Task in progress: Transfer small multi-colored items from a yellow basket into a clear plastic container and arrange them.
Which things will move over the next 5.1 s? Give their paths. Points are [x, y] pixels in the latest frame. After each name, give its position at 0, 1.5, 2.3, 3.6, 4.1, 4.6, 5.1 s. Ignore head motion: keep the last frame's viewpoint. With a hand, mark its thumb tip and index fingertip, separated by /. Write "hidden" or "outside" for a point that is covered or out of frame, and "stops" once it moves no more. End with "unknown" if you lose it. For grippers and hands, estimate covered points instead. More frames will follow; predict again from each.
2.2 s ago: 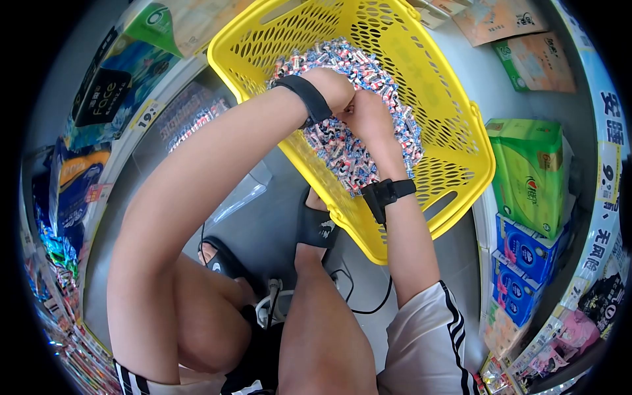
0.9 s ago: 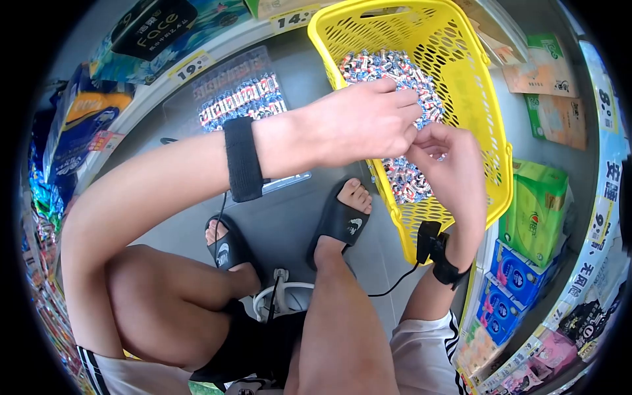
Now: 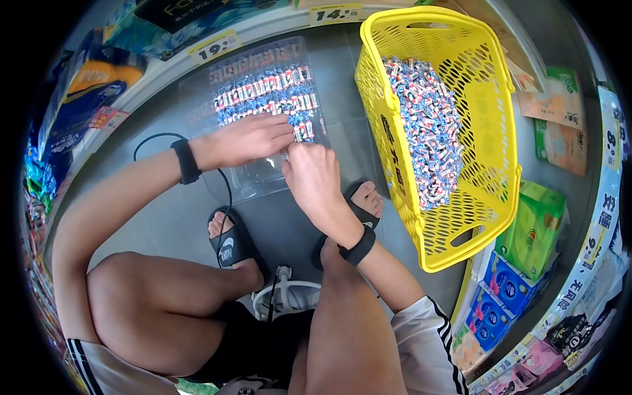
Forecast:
blue and white wrapped candy: [288, 150] [315, 134] [308, 130] hidden hidden hidden hidden
left hand: [273, 147]/[287, 136] [276, 146]/[308, 133] [271, 151]/[303, 131] [304, 83]/[299, 76] [441, 110]/[438, 100] [419, 144]/[399, 133] [405, 130]/[383, 97]
right hand: [291, 160]/[296, 159] [304, 153]/[313, 135] [299, 163]/[303, 139] [320, 133]/[312, 126] [451, 121]/[447, 112] [459, 186]/[462, 178] [469, 226]/[475, 204]

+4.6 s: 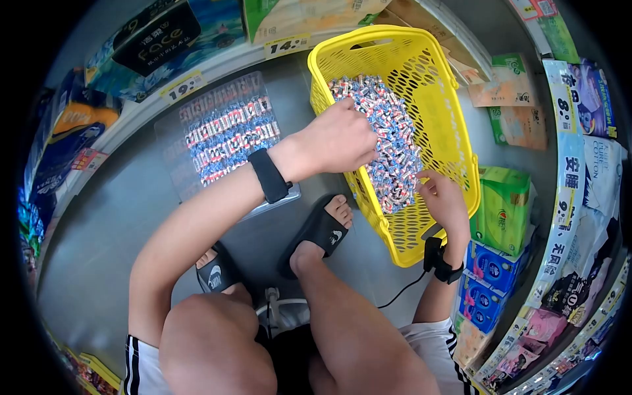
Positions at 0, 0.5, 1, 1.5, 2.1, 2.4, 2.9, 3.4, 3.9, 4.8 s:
yellow plastic shopping basket: [397, 140] [397, 142] [389, 142] [381, 142] stops
left hand: [371, 154]/[352, 147] [356, 143]/[334, 118] [350, 173]/[330, 140] [351, 194]/[326, 164] [333, 131]/[331, 119] [317, 146]/[303, 138] [327, 156]/[304, 154] [330, 166]/[331, 164] [354, 132]/[354, 132] [350, 138]/[355, 134]
right hand: [417, 184]/[419, 176] [436, 218]/[437, 198] [453, 217]/[445, 198] [463, 209]/[451, 191] [405, 243]/[413, 211] [401, 249]/[400, 226] [409, 250]/[403, 229] [426, 206]/[417, 190] [380, 147]/[371, 134] [356, 141]/[361, 131]

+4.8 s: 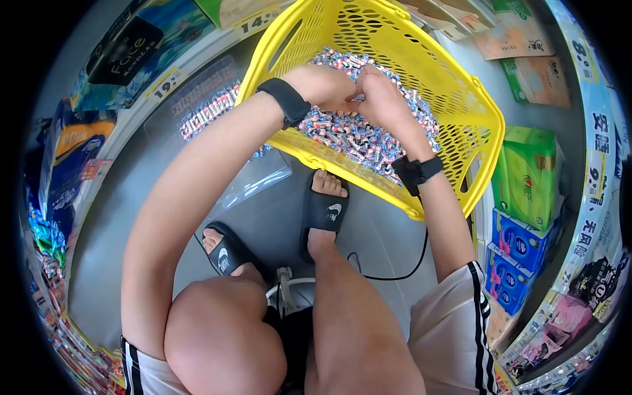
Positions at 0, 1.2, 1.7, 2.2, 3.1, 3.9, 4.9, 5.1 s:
left hand: [335, 102]/[343, 98] [214, 187]/[218, 174] [210, 187]/[211, 182] [199, 177]/[204, 173] [207, 199]/[209, 196] stops
right hand: [345, 105]/[349, 94] [230, 182]/[239, 179] [219, 191]/[227, 184] [224, 193]/[231, 190] [222, 188]/[221, 184] [222, 193]/[221, 190] [225, 191]/[224, 187] [228, 188]/[225, 185]

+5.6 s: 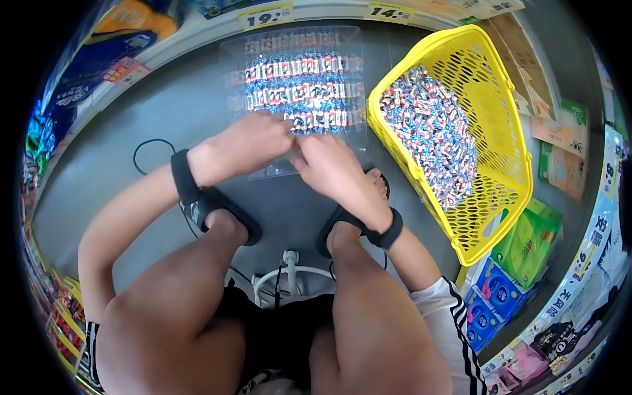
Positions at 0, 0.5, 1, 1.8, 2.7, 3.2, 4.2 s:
left hand: [266, 148]/[279, 138] [392, 172]/[400, 165] [435, 137]/[447, 134] [412, 118]/[411, 119] [417, 126]/[413, 122] [424, 139]/[441, 132] [277, 159]/[284, 144]
right hand: [299, 156]/[305, 153] [424, 184]/[430, 177] [451, 161]/[455, 147] [414, 138]/[417, 128] [429, 132]/[431, 126] [456, 149]/[454, 142] [287, 165]/[292, 154]

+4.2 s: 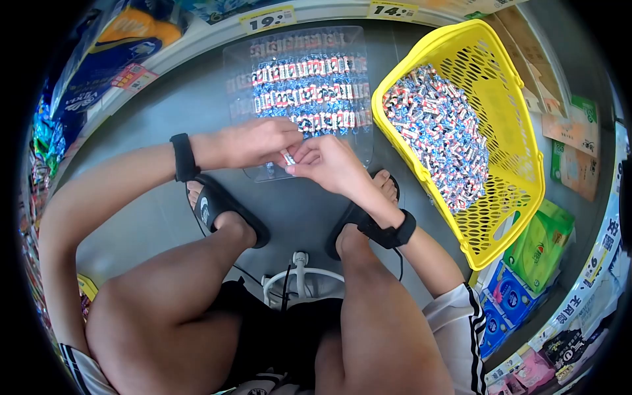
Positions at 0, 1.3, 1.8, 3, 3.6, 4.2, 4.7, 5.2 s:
blue and white wrapped candy: [288, 158] [276, 150] [276, 153] [279, 152] hidden hidden [281, 158] [281, 158]
left hand: [283, 161]/[289, 146] [253, 150]/[261, 147] [255, 156]/[264, 152] [258, 151]/[264, 148] [336, 186]/[346, 176] [458, 142]/[456, 133] [449, 114]/[451, 111] [433, 113]/[435, 106]
right hand: [293, 167]/[299, 156] [285, 151]/[283, 149] [280, 152]/[278, 152] [285, 159]/[286, 156] [371, 187]/[378, 191] [487, 151]/[478, 141] [462, 126]/[461, 117] [436, 117]/[436, 112]

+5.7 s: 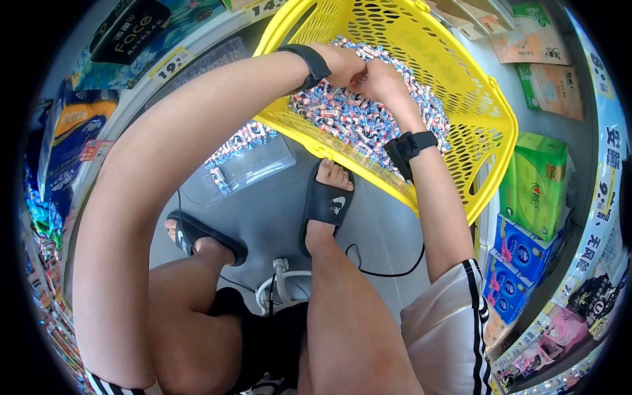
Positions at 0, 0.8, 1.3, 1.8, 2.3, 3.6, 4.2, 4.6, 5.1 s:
blue and white wrapped candy: hidden [366, 107] [316, 117] [234, 172] [207, 175] [224, 174] stops
left hand: [342, 81]/[349, 79] [349, 104]/[348, 98] [298, 125]/[301, 108] [228, 176]/[233, 166] [209, 179]/[210, 165] [202, 200]/[211, 182] [206, 195]/[210, 192] [203, 194]/[212, 181] [203, 192]/[215, 174]
right hand: [351, 89]/[357, 80] [374, 110]/[377, 104] [324, 127]/[328, 112] [244, 176]/[244, 164] [217, 178]/[215, 170] [229, 168]/[232, 166] [227, 171]/[228, 169] [234, 168]/[233, 166] [237, 168]/[233, 169]

